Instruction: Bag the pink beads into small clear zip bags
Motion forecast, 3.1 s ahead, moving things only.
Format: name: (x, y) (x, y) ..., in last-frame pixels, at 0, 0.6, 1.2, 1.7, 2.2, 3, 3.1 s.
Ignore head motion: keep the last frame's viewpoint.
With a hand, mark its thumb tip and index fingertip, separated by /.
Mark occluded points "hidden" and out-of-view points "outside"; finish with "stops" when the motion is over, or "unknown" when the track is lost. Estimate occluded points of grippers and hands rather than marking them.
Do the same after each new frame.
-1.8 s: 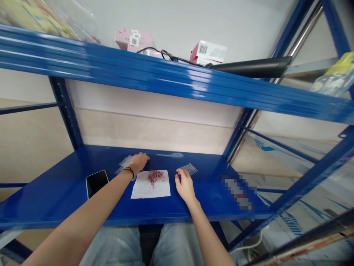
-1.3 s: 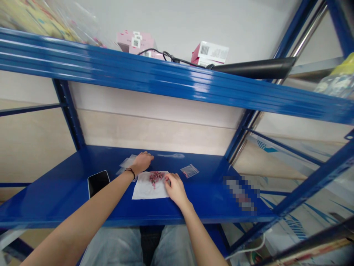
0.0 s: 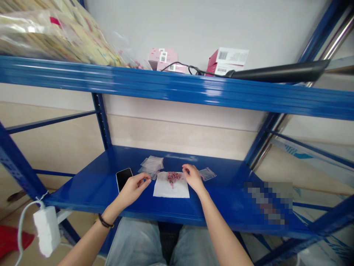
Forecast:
small clear zip bag: (207, 174) (204, 175) (168, 208) (179, 215) (178, 214) (174, 230) (173, 233)
left hand: (150, 180)/(150, 182) (146, 195)/(144, 204) (177, 220)/(178, 218) (177, 223)/(182, 220) (177, 225)/(182, 225) (167, 227)/(166, 238) (167, 229)/(167, 240)
right hand: (186, 169)/(183, 167) (212, 174)/(213, 176) (176, 220)/(175, 218) (177, 221)/(175, 227) (175, 224)/(177, 235) (181, 230)/(180, 236) (180, 234)/(179, 241)

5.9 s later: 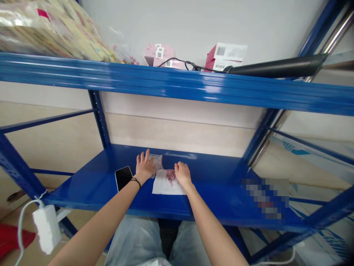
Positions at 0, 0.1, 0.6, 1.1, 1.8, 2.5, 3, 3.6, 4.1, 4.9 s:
small clear zip bag: hidden hidden hidden hidden hidden hidden (151, 166) (170, 207) (166, 211) (168, 213)
left hand: (154, 167)/(154, 161) (154, 166)/(156, 160) (156, 167)/(155, 166) (157, 168)/(156, 169) (158, 168)/(156, 168) (157, 165)/(154, 167) (150, 162)/(151, 163) (175, 229)/(176, 238) (177, 224)/(175, 232) (163, 218)/(162, 228)
right hand: (177, 164)/(176, 169) (174, 166)/(173, 168) (174, 167)/(174, 169) (175, 166)/(173, 169) (189, 163)/(186, 166) (191, 194)/(189, 200) (195, 193)/(192, 198) (172, 223)/(175, 226) (173, 216)/(174, 226) (175, 218)/(174, 225)

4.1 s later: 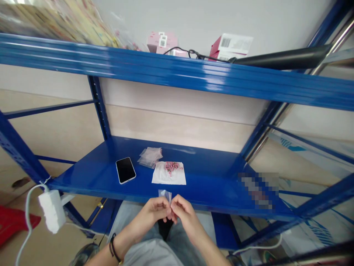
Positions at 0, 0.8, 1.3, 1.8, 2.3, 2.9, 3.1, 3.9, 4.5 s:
small clear zip bag: (165, 198) (166, 200) (165, 198) (165, 214) (164, 184) (163, 169) (164, 171) (166, 172) (168, 174)
left hand: (174, 209)/(172, 216) (161, 204)/(160, 213) (168, 211)/(167, 220) (168, 234)/(174, 202) (166, 193)/(169, 180) (165, 172)/(167, 166) (167, 173)/(168, 167) (170, 174)/(172, 169) (172, 176)/(173, 170)
right hand: (171, 202)/(172, 212) (173, 205)/(171, 210) (170, 210)/(166, 200) (168, 220)/(165, 214) (185, 173)/(182, 171) (182, 168)/(179, 168) (182, 168)/(179, 169) (184, 170)/(182, 172) (179, 165)/(177, 167)

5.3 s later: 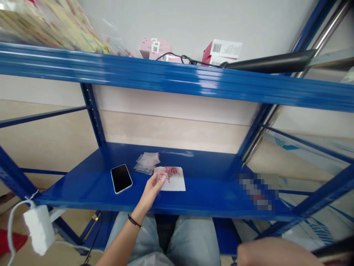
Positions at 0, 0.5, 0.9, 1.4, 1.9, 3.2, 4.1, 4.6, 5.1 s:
small clear zip bag: (162, 176) (159, 174) (159, 175) (159, 175) (158, 176) (158, 176) (160, 175) (160, 176) (162, 194)
left hand: (165, 177)/(167, 174) (161, 175)/(163, 173) (160, 175)/(164, 173) (157, 174)/(162, 173) (158, 174)/(162, 173) (158, 174)/(163, 173) (161, 175)/(164, 173) (161, 175)/(166, 173) (163, 183)/(172, 187)

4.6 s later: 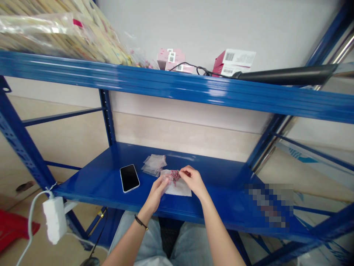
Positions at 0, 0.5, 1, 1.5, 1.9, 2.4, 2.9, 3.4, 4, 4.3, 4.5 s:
small clear zip bag: (168, 180) (169, 197) (168, 218) (169, 222) (170, 224) (171, 231) (173, 234) (177, 231) (175, 212) (183, 172) (182, 160)
left hand: (169, 179)/(173, 177) (170, 187)/(179, 192) (165, 207)/(165, 217) (165, 209)/(165, 216) (167, 211)/(167, 218) (171, 218)/(169, 225) (173, 220)/(172, 226) (170, 215)/(166, 224) (174, 202)/(170, 213) (162, 170)/(164, 170) (162, 165)/(162, 162)
right hand: (179, 173)/(178, 175) (175, 196)/(172, 199) (179, 212)/(178, 209) (179, 213)/(181, 223) (177, 216)/(180, 226) (176, 221)/(180, 230) (174, 222)/(179, 230) (180, 216)/(190, 226) (183, 200)/(187, 211) (193, 166)/(192, 172) (187, 154)/(187, 158)

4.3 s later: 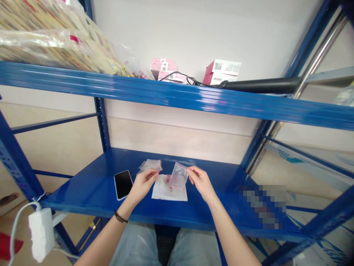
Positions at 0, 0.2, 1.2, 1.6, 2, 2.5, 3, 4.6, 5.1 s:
small clear zip bag: (179, 176) (178, 164) stops
small clear zip bag: hidden (155, 166) (168, 203) (166, 215) (167, 218) (168, 223) (164, 234) (162, 185) (160, 185)
left hand: (158, 174)/(160, 174) (158, 170)/(158, 167) (166, 207)/(171, 198) (164, 221)/(169, 214) (164, 224)/(167, 227) (169, 229)/(168, 230) (164, 250)/(171, 223) (162, 185)/(166, 178) (162, 186)/(164, 181)
right hand: (188, 170)/(187, 176) (183, 158)/(183, 162) (178, 217)/(169, 205) (173, 225)/(164, 220) (172, 227)/(168, 230) (172, 228)/(168, 231) (168, 240)/(164, 243) unknown

